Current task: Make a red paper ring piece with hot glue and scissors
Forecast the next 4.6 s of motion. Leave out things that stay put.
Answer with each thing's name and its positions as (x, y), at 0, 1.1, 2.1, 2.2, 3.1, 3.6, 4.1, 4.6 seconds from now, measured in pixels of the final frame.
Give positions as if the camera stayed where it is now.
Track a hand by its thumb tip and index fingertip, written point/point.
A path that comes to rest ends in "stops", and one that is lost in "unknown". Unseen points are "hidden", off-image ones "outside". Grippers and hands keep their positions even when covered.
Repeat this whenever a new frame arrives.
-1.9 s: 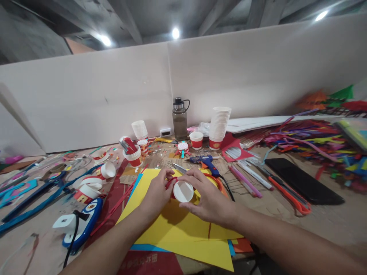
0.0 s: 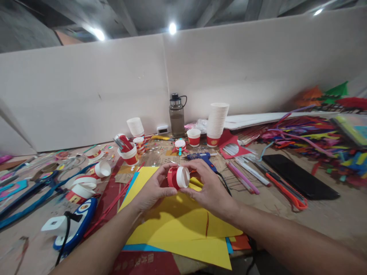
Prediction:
red paper ring piece: (173, 177) (175, 183) (171, 178) (173, 180) (175, 183) (174, 181) (173, 181) (168, 169)
white paper cup bottom: (182, 177) (181, 182) (182, 181) (183, 178) (181, 182) (181, 181) (178, 181) (168, 176)
left hand: (178, 191)/(176, 165) (183, 200)/(180, 170) (174, 191)/(175, 166) (176, 195)/(177, 168) (182, 197)/(182, 171) (182, 195)/(181, 170) (182, 191)/(182, 167) (173, 175)/(171, 166)
right hand: (182, 187)/(181, 168) (177, 195)/(182, 174) (177, 191)/(180, 172) (179, 188)/(183, 171) (177, 193)/(183, 176) (179, 191)/(182, 175) (178, 189)/(181, 176) (190, 166)/(190, 161)

